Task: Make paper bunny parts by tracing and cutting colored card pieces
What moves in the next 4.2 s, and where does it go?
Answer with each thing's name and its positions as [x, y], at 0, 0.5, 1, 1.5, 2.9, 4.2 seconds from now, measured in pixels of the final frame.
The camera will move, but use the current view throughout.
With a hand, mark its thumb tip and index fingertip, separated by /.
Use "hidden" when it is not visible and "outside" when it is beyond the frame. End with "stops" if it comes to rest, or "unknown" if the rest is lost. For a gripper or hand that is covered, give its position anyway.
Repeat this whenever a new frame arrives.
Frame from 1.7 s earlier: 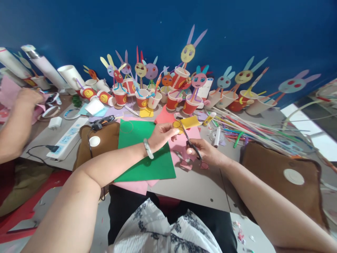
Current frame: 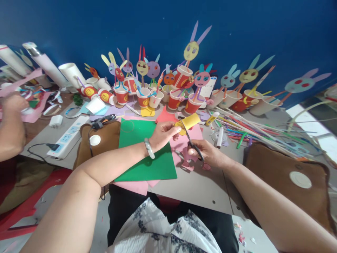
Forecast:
black-handled scissors: [190, 141] [190, 141] [190, 141] [190, 141] [191, 141] [220, 124]
yellow card piece: [190, 122] [189, 121] [188, 121] [187, 122] [182, 122] [208, 128]
left hand: [185, 126]/[177, 134] [183, 126]/[178, 133] [183, 126]/[178, 133] [182, 127]/[177, 133] [180, 126]/[177, 131] [188, 140]/[183, 142]
right hand: [184, 150]/[191, 154] [184, 150]/[191, 154] [184, 150]/[193, 154] [184, 150]/[195, 153] [183, 148]/[198, 150] [206, 125]/[216, 134]

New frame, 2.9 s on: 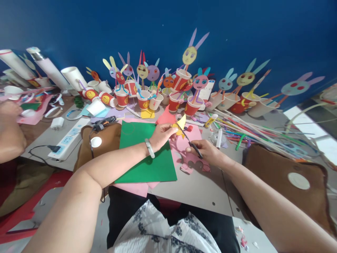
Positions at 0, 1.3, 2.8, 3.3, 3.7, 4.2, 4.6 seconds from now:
black-handled scissors: [191, 143] [218, 126] [193, 134] [197, 135] [196, 139] [191, 138] [198, 133]
yellow card piece: [181, 124] [205, 130] stops
left hand: [180, 128]/[176, 133] [187, 141]/[183, 144] [185, 148]/[181, 151] [188, 146]/[179, 147] [187, 146]/[178, 147] [188, 149]/[181, 148] [190, 153]/[182, 148]
right hand: [183, 150]/[197, 151] [204, 126]/[214, 136] [189, 139]/[197, 139] [189, 136]/[194, 141] [190, 140]/[190, 141] [185, 145]/[186, 147] [187, 142]/[189, 143]

